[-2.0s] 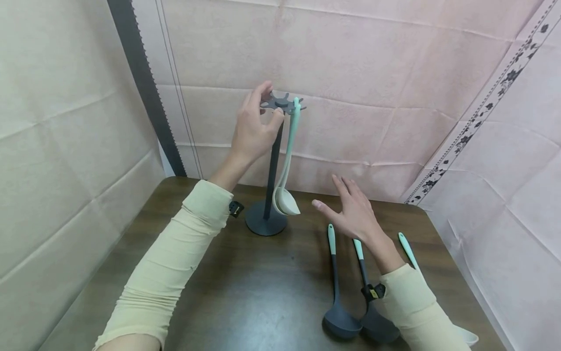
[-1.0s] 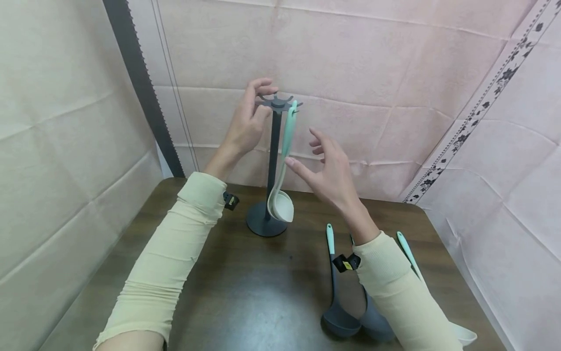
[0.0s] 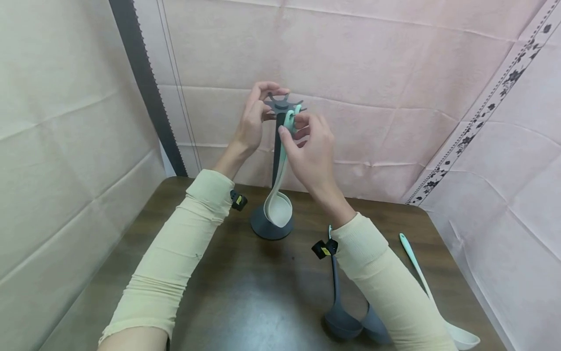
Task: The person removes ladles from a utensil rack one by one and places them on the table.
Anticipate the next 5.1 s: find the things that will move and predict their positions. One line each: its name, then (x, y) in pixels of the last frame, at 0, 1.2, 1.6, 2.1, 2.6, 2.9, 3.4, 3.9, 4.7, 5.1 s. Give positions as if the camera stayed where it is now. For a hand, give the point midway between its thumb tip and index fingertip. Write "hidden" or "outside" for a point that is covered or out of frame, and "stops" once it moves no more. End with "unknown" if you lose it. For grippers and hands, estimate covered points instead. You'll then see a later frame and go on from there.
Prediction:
right hand: (284, 123) (289, 125) (290, 125) (292, 124) (292, 124) (293, 124) (292, 125) (295, 127) (303, 131) (302, 135)

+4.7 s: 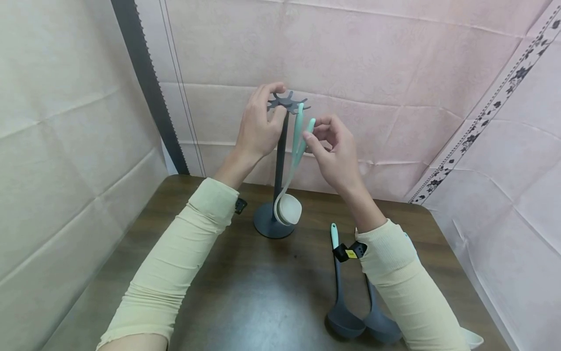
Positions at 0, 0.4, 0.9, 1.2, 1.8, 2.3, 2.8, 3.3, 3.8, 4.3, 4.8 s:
white ladle with mint handle: (290, 177) (289, 180) (287, 194) (290, 196) (305, 200) (311, 206) (313, 216) (313, 229) (313, 240) (313, 249) (314, 254)
right hand: (306, 130) (305, 134) (301, 148) (302, 153) (313, 155) (319, 159) (321, 168) (319, 178) (319, 185) (317, 194) (315, 199)

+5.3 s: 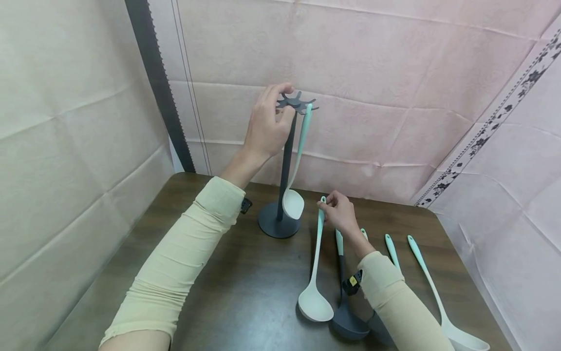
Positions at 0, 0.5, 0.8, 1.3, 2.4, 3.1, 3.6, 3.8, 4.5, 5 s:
white ladle with mint handle: (316, 257) (314, 260) (314, 262) (312, 265) (311, 271) stops
right hand: (320, 204) (316, 207) (315, 210) (313, 215) (311, 225) (311, 226) (311, 222) (313, 216) (319, 207) unknown

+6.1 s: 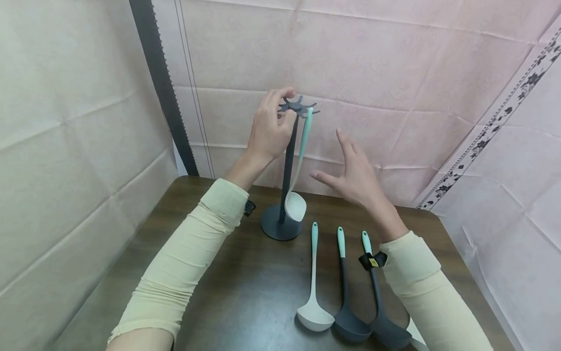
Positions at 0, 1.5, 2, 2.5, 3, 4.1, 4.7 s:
white ladle with mint handle: (300, 165) (295, 172) (301, 179) (305, 178) (306, 182) (303, 206) (295, 224)
left hand: (290, 101) (292, 95) (289, 97) (281, 96) stops
right hand: (323, 149) (301, 117) (302, 117) (311, 116) (316, 120) (311, 147) (304, 165)

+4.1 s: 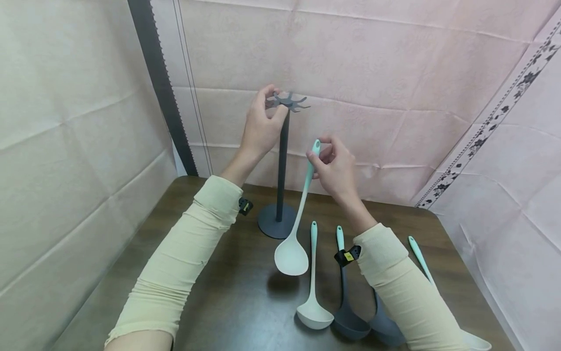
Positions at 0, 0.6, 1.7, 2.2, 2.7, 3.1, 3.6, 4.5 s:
white ladle with mint handle: (302, 205) (294, 223) (286, 252) (283, 258) (283, 263) (282, 266) (282, 269) (281, 271)
right hand: (310, 146) (303, 164) (293, 195) (287, 201) (283, 209) (283, 214) (282, 218) (292, 212)

